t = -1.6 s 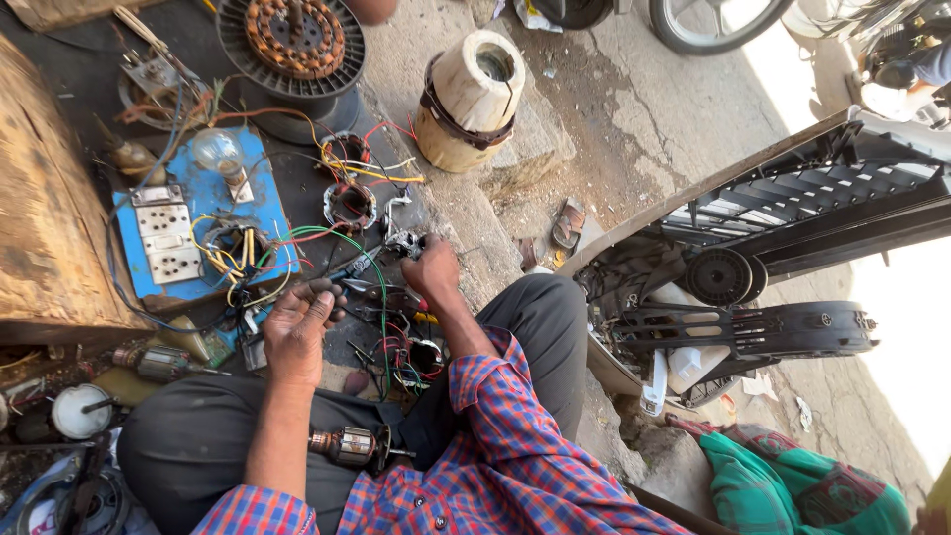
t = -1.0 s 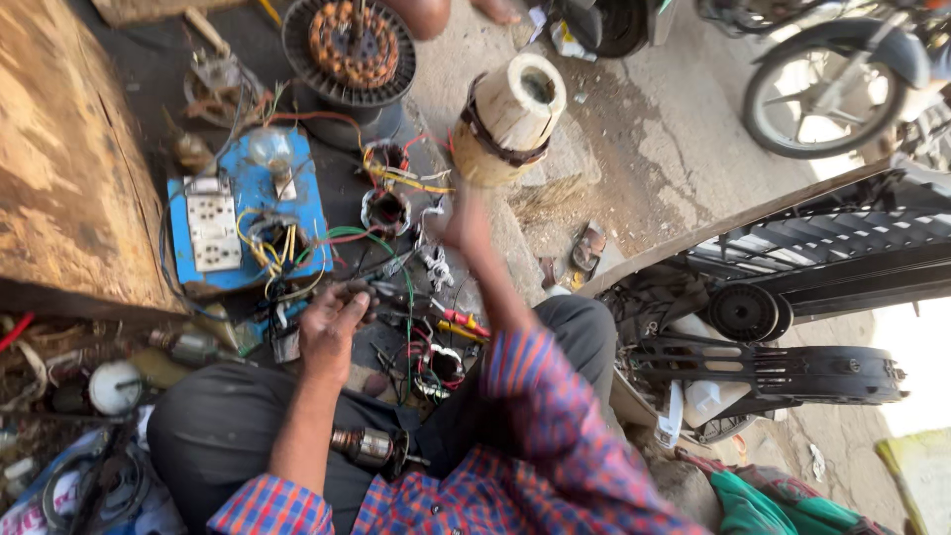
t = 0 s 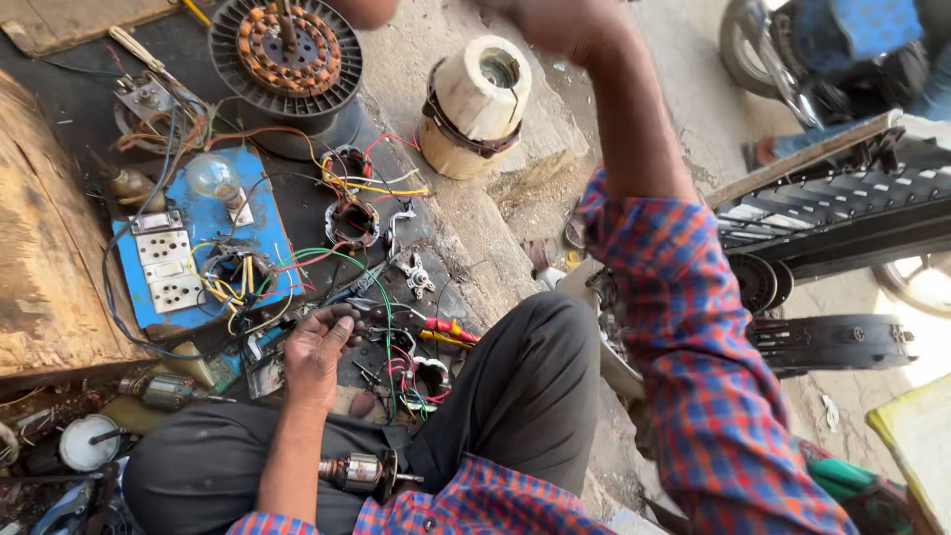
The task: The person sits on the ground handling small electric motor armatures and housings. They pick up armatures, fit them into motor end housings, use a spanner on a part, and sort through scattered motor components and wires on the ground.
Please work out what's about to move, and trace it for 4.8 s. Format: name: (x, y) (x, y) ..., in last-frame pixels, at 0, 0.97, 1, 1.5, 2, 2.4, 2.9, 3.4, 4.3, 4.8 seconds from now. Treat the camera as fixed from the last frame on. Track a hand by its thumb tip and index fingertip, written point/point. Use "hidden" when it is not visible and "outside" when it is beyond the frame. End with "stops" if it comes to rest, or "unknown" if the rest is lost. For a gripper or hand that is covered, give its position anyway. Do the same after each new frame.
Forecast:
small star-shaped silver bearing bracket: (416, 276) (416, 276) (416, 276) (416, 276) (416, 276) (416, 276) (412, 267) (413, 301) (413, 281) (413, 281)
long metal motor bearing bracket: (395, 229) (395, 229) (395, 229) (395, 229) (395, 229) (395, 229) (395, 229) (395, 229) (420, 159) (424, 61)
left hand: (349, 323)/(349, 312) (356, 326)/(355, 314) (356, 326)/(355, 313) (357, 323)/(357, 311) (359, 326)/(360, 314) (308, 323)/(299, 319) (239, 334)/(223, 329) (190, 343)/(176, 341) (230, 335)/(215, 324) (244, 326)/(231, 318)

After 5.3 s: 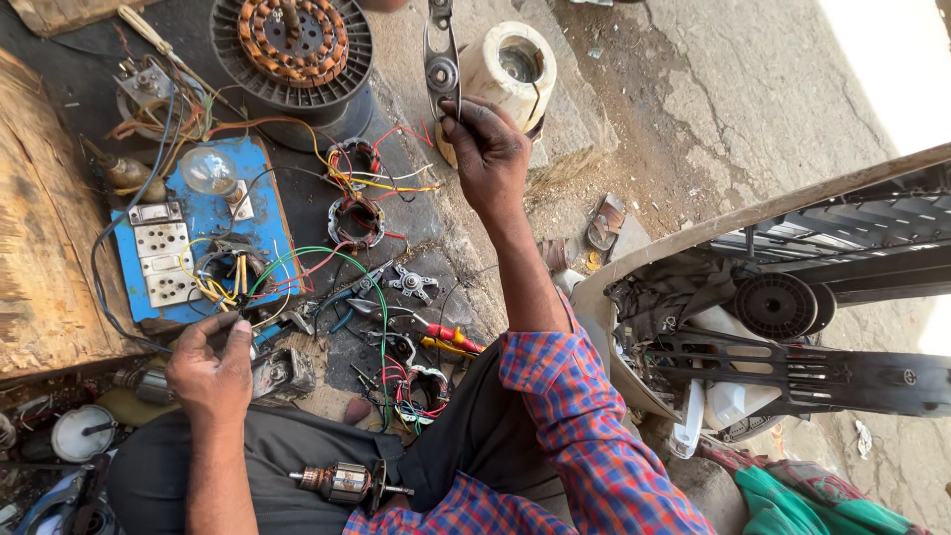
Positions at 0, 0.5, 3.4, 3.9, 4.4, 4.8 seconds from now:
steel armature with copper windings and fan disc: (349, 483) (349, 483) hidden hidden (357, 427) outside
long metal motor bearing bracket: (441, 74) (454, 80) (480, 227) (465, 222) (452, 217) (470, 160)
left hand: (244, 325)/(232, 317) (246, 324)/(234, 315) (246, 439)/(232, 419) (362, 420)/(367, 407) (350, 435)/(356, 401) outside
right hand: (450, 122)/(449, 103) (460, 127)/(459, 109) (487, 228)/(482, 225) unknown

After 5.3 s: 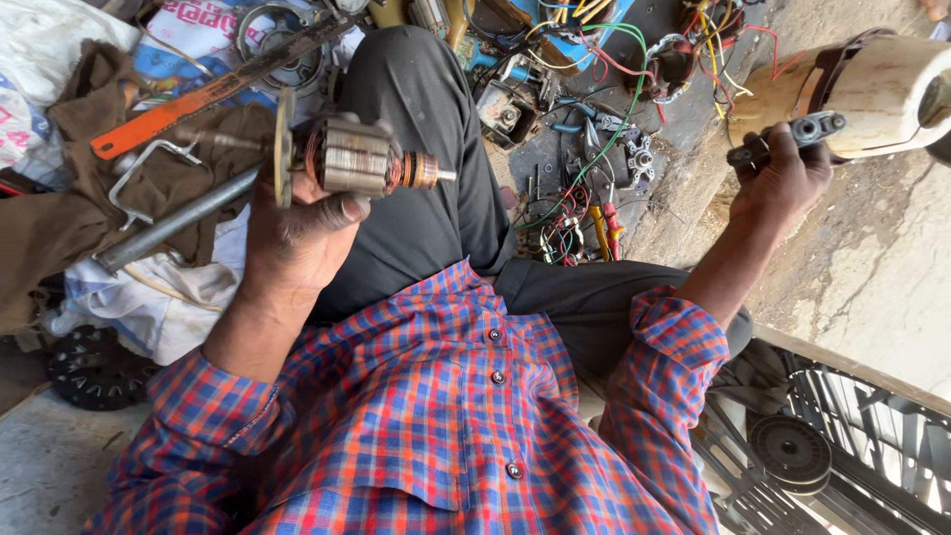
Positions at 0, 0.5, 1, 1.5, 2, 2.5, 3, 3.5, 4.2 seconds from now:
steel armature with copper windings and fan disc: (354, 158) (327, 167) (232, 176) (266, 197) (283, 189) hidden hidden hidden hidden
left hand: (356, 210)/(345, 124) (338, 209)/(289, 120) (248, 189)/(211, 164) (249, 232)/(278, 211) (293, 202)/(296, 172) (459, 146)/(469, 109) (397, 90)/(428, 56) (393, 84)/(423, 53) (401, 87)/(430, 55)
right hand: (779, 124)/(796, 122) (776, 131)/(788, 128) (772, 131)/(782, 129) (765, 131)/(771, 128) (749, 128)/(753, 128) (757, 126)/(762, 124) stops

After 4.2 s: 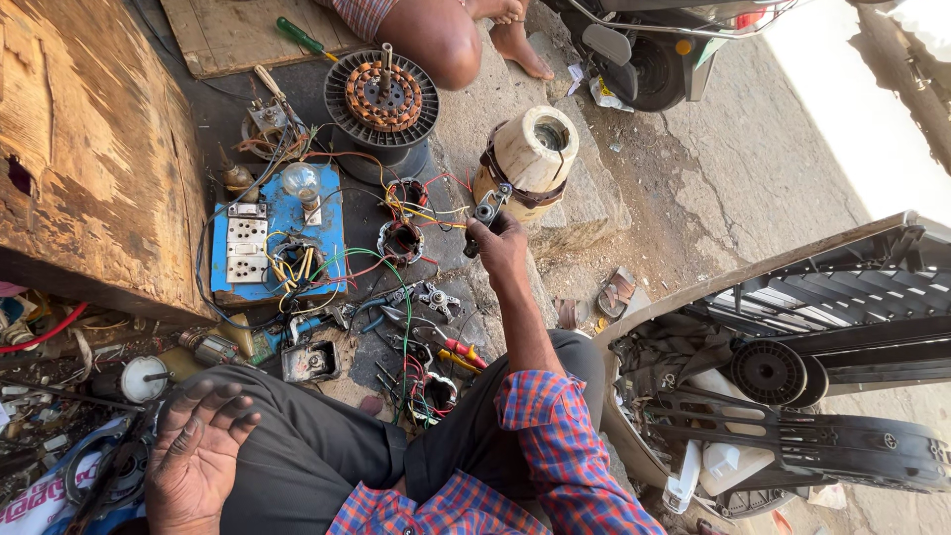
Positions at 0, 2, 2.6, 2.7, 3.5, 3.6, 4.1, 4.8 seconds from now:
long metal motor bearing bracket: (484, 213) (436, 263) stops
round aluminium motor end housing: hidden (360, 73) (358, 345) (354, 335) (286, 316) (294, 319) (281, 315) (308, 324)
gold-coloured armature: hidden hidden (405, 351) (401, 344) (433, 319) (438, 316) (402, 333) (388, 336)
left hand: (192, 424)/(205, 383) (186, 427)/(211, 380) (360, 396)/(359, 321) (362, 388)/(356, 322) (277, 349)/(294, 312) (281, 346)/(301, 309) (247, 337)/(297, 306) (323, 360)/(312, 309)
right hand: (472, 221)/(476, 218) (395, 57)/(408, 63) (399, 374)/(400, 344) (391, 371)/(398, 336) (448, 313)/(431, 312) (454, 308)/(438, 309) (404, 346)/(416, 319) (392, 353)/(394, 320)

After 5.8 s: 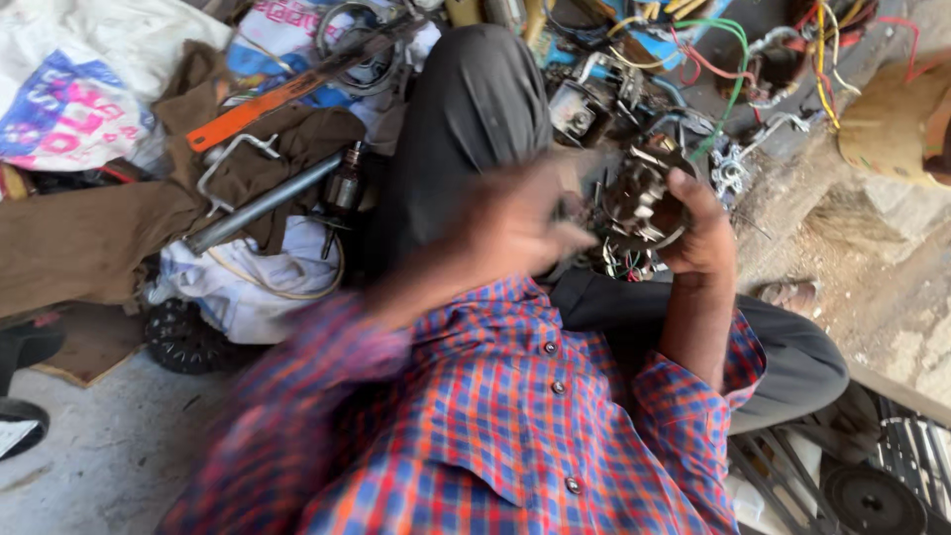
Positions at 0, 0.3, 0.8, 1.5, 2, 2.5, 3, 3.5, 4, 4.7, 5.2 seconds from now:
steel armature with copper windings and fan disc: (343, 190) (348, 190) (316, 183) (582, 246) (686, 207) outside outside hidden hidden hidden hidden
round aluminium motor end housing: (642, 201) (595, 190) (587, 199) hidden hidden (572, 201) stops
left hand: (573, 246)/(581, 166) (352, 221)/(319, 185) (319, 198)/(320, 176) (547, 221)/(584, 230) (640, 238)/(658, 168) outside outside unknown
right hand: (678, 173)/(649, 148) (568, 178)/(626, 144) (555, 209)/(602, 157) (601, 283)/(581, 199) (676, 244)/(677, 179) (828, 191)/(816, 155) (829, 189)/(820, 154) (815, 192)/(810, 154) (810, 188)/(807, 149) (784, 172)/(790, 140) (791, 174)/(796, 140)

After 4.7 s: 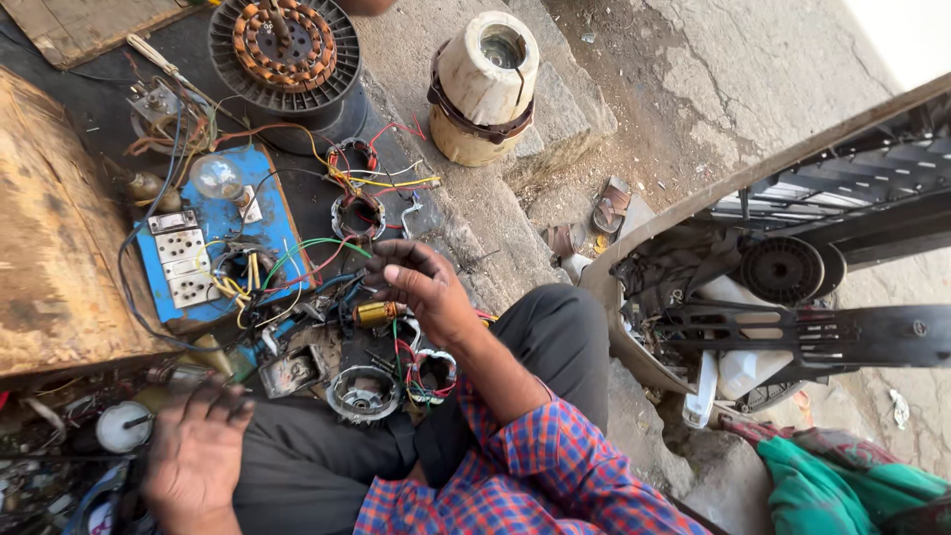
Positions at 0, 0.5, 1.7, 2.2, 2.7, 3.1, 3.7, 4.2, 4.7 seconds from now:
left hand: (169, 433)/(193, 384) (200, 410)/(211, 368) (206, 404)/(215, 367) stops
right hand: (392, 272)/(381, 249) (392, 271)/(379, 250) (397, 270)/(379, 251) (404, 267)/(380, 249) stops

